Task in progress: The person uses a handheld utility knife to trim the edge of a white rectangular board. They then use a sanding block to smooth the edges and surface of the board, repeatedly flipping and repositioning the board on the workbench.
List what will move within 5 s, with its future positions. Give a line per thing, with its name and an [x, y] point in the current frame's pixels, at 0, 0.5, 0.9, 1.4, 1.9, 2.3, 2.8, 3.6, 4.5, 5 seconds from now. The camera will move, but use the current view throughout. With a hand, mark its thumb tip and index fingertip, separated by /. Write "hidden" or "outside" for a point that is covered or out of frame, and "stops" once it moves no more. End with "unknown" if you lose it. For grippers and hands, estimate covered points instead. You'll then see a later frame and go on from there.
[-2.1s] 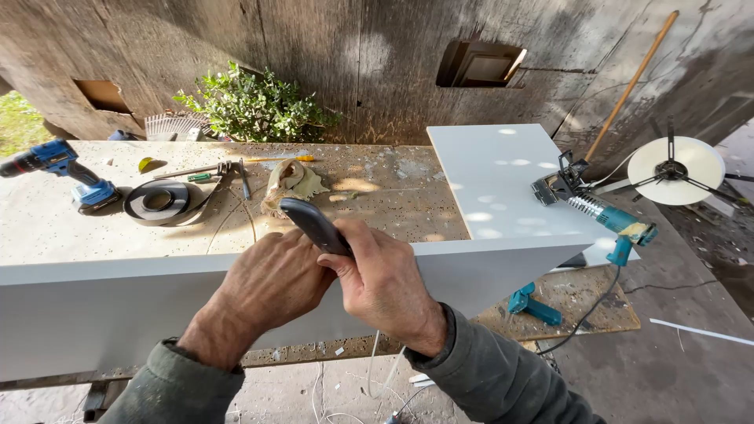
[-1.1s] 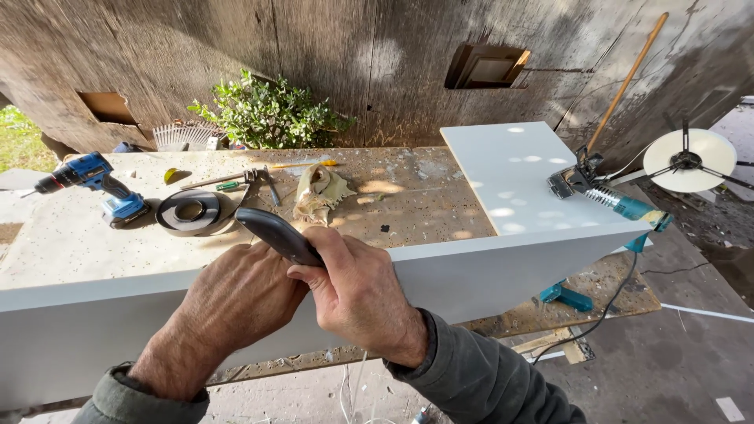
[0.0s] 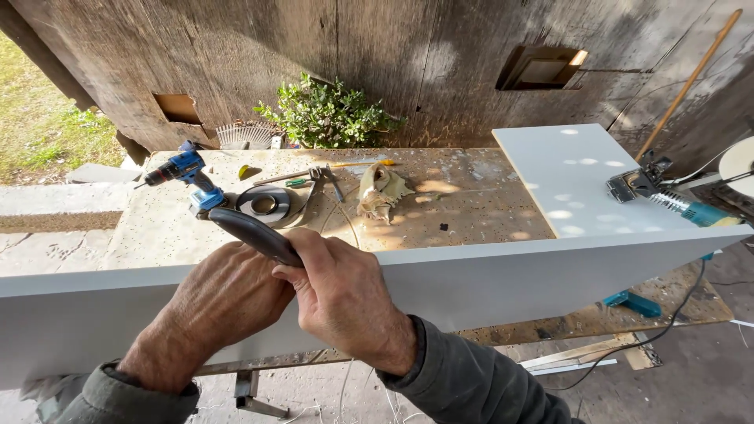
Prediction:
gray utility knife: [258, 237] [106, 249] outside outside outside outside outside outside outside [287, 406]
left hand: [284, 273]/[285, 273] [176, 290]/[181, 283] [104, 294]/[106, 287] [15, 292]/[5, 293] outside outside outside outside outside outside
right hand: [277, 272]/[286, 233] [137, 290]/[142, 250] [27, 291]/[27, 253] outside outside outside outside outside outside outside/[267, 408]

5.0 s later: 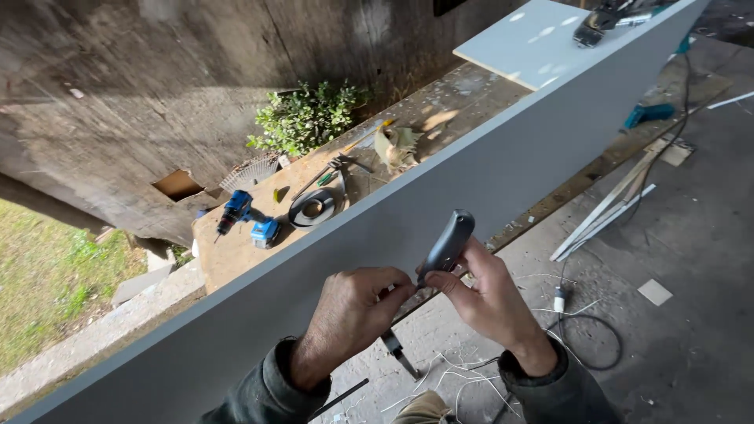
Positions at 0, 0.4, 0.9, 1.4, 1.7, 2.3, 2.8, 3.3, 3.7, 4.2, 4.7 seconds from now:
gray utility knife: [445, 249] [594, 153] [671, 60] outside outside outside outside outside outside [586, 1] [585, 2]
left hand: [410, 293]/[409, 287] [538, 185]/[528, 186] [577, 112]/[563, 111] outside outside outside outside outside/[617, 6] [628, 5]/[609, 12] [591, 23]/[574, 30] [587, 26]/[562, 39]
right hand: [428, 282]/[430, 261] [567, 170]/[577, 152] [633, 85]/[650, 66] outside outside outside outside outside [627, 0]/outside [591, 21]/[594, 7] [588, 18]/[586, 6]

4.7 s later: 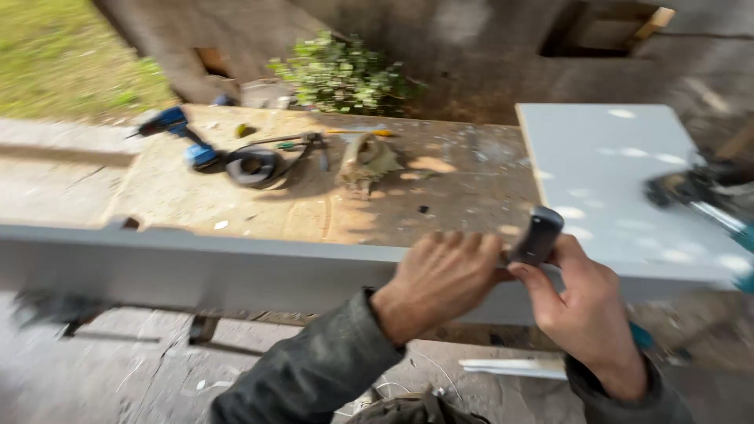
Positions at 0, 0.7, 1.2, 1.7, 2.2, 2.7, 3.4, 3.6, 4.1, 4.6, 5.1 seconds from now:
gray utility knife: [535, 239] [571, 245] [547, 227] [538, 220] [492, 210] [463, 200] [406, 188] [383, 185] [323, 182] [273, 183] [222, 185]
left hand: [510, 268]/[479, 255] [476, 268]/[464, 244] [502, 274]/[457, 254] [496, 271]/[452, 253] [462, 265]/[432, 252] [428, 252]/[408, 243] [387, 250]/[360, 232] [368, 246]/[342, 228] [320, 245]/[294, 223] [280, 247]/[255, 227] [237, 243]/[218, 224]
right hand: [519, 262]/[536, 244] [543, 273]/[551, 255] [517, 263]/[526, 240] [511, 257]/[524, 241] [469, 249]/[484, 231] [439, 241]/[457, 222] [383, 231]/[401, 213] [364, 226]/[380, 207] [309, 223]/[325, 204] [262, 225]/[275, 204] [213, 224]/[228, 203]

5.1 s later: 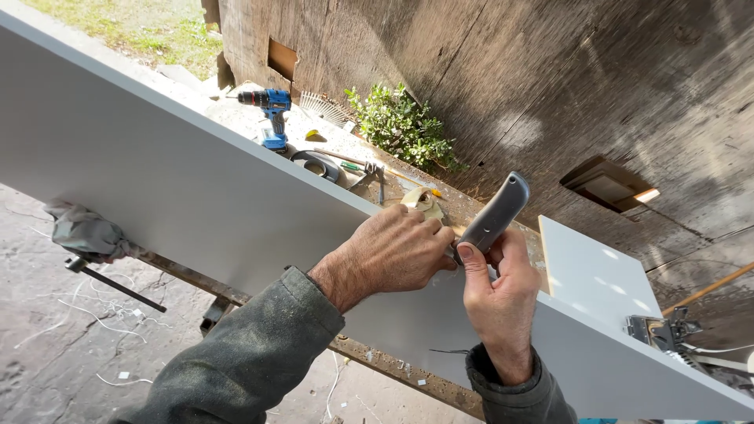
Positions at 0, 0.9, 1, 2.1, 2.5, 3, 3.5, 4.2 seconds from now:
gray utility knife: [492, 218] [468, 202] [462, 201] [415, 174] [370, 147] [314, 120] [254, 86] [181, 49]
left hand: [450, 267]/[429, 241] [421, 251]/[403, 231] [419, 251]/[401, 231] [368, 227]/[352, 207] [328, 203]/[311, 181] [276, 177]/[261, 160] [216, 147]/[204, 127] [151, 120]/[141, 98]
right hand: [462, 245]/[481, 233] [435, 232]/[455, 219] [432, 232]/[452, 218] [382, 206]/[403, 192] [336, 182]/[357, 169] [279, 155]/[305, 139] [220, 124]/[246, 110] [148, 88]/[177, 75]

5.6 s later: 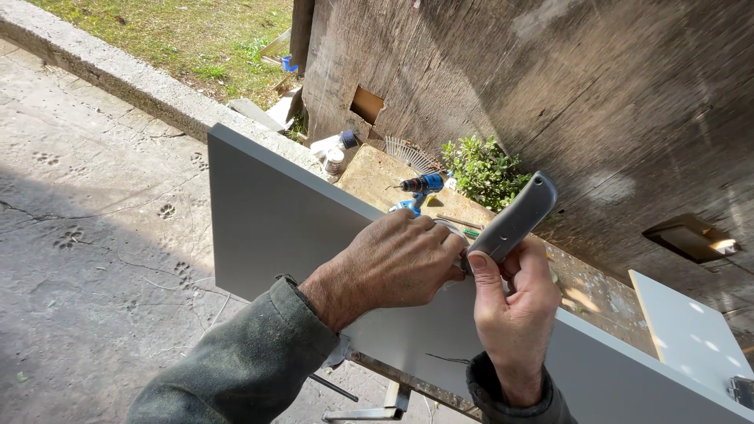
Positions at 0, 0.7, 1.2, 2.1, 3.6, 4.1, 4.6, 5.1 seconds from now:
gray utility knife: [511, 223] [461, 195] [439, 180] [349, 147] [276, 102] [373, 135] [470, 298] outside
left hand: [453, 270]/[436, 248] [409, 251]/[389, 230] [386, 241]/[366, 220] [302, 205]/[285, 186] [245, 167]/[239, 171] [211, 184]/[221, 164] [298, 177]/[309, 183] [423, 262]/[446, 167]
right hand: [473, 254]/[494, 240] [424, 230]/[447, 218] [402, 216]/[424, 204] [313, 181]/[336, 172] [245, 135]/[267, 128] [331, 160]/[352, 157] [414, 290]/[443, 286] outside

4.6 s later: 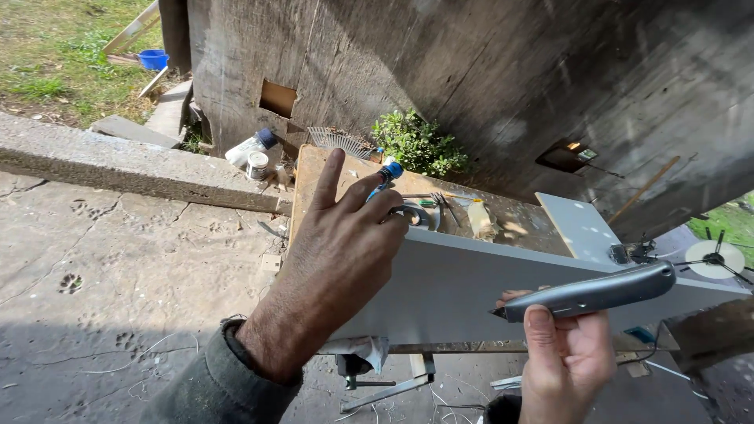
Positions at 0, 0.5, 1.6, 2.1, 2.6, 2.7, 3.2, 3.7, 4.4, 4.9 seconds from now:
gray utility knife: [586, 294] [652, 381] outside outside outside outside outside outside [751, 292] [753, 292]
left hand: [382, 232]/[392, 234] [487, 269]/[518, 192] [667, 313]/[664, 310] [723, 307]/[728, 306] [740, 314]/[741, 316] [743, 316]/[744, 318] outside [753, 309]/[742, 293] [753, 304]/[743, 298] outside/[745, 298]
right hand: [534, 301]/[547, 289] [605, 382]/[624, 356] outside outside outside outside outside outside [748, 299]/[741, 296] [751, 300]/[746, 297]

